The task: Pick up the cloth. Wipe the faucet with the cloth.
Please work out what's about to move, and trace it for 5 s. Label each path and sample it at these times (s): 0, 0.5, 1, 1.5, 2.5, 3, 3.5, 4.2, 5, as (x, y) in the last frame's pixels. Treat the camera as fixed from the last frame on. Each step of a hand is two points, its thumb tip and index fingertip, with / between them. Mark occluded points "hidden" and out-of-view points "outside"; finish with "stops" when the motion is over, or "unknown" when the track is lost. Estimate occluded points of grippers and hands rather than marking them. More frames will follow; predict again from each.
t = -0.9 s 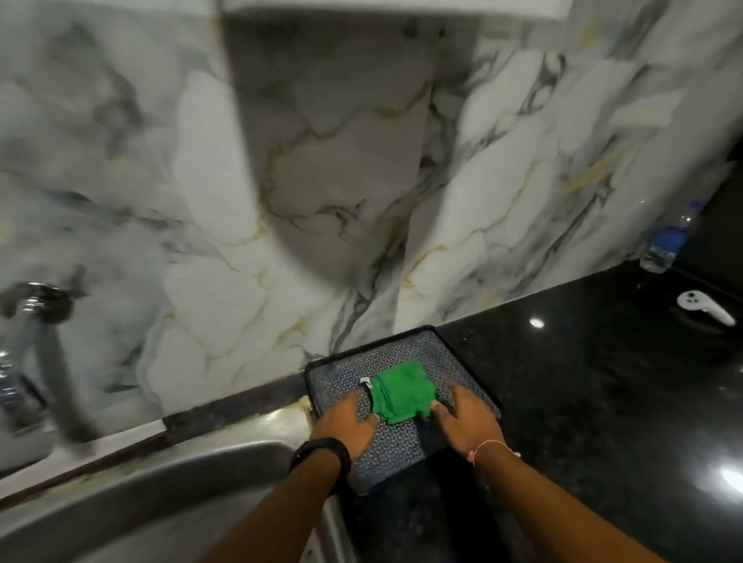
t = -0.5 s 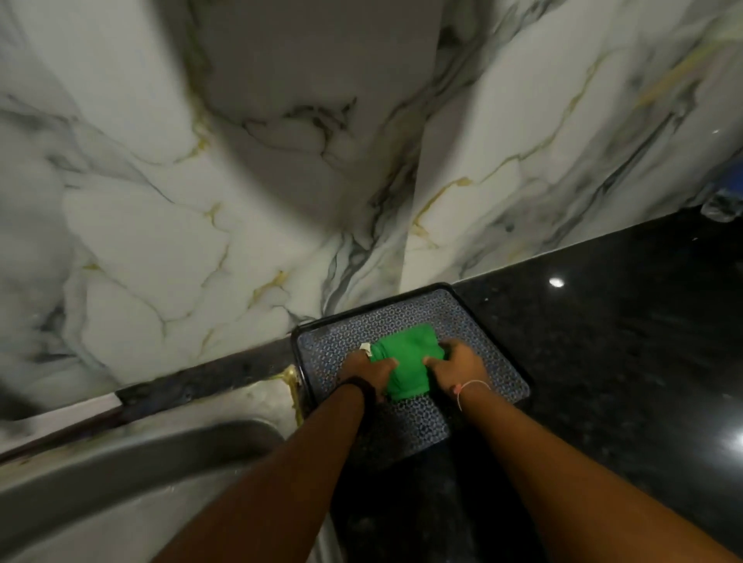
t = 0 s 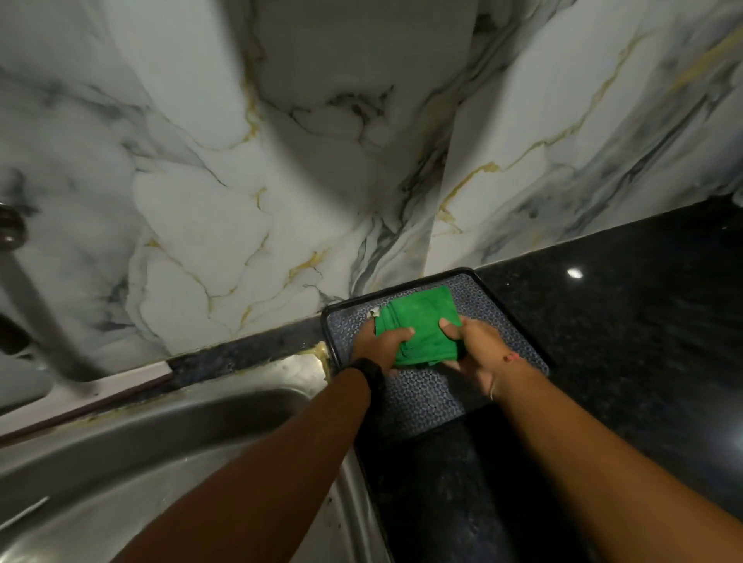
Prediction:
green cloth: (419, 327) (193, 432) outside outside outside outside outside outside outside
left hand: (410, 332)/(406, 324) (123, 441)/(101, 392) outside outside outside outside outside outside outside
right hand: (439, 327)/(427, 318) (209, 441)/(230, 389) outside outside outside outside outside outside outside

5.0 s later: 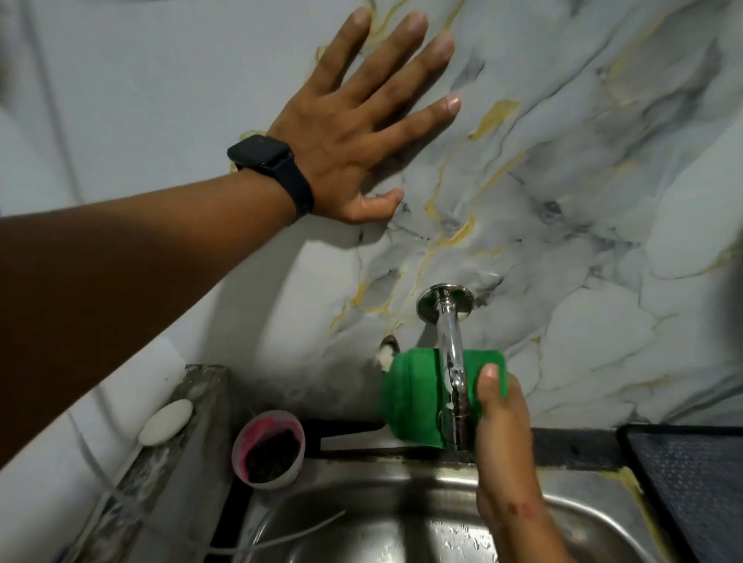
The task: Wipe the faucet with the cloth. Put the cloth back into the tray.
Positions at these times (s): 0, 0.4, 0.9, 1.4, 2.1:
green cloth: (432, 395) (446, 351) (461, 362) outside outside
left hand: (408, 177)/(456, 79) (407, 175)/(455, 78) (405, 180)/(452, 78) (468, 262)/(467, 153) outside
right hand: (491, 364)/(468, 353) (425, 418)/(417, 383) (442, 389)/(462, 375) (548, 552)/(560, 528) outside

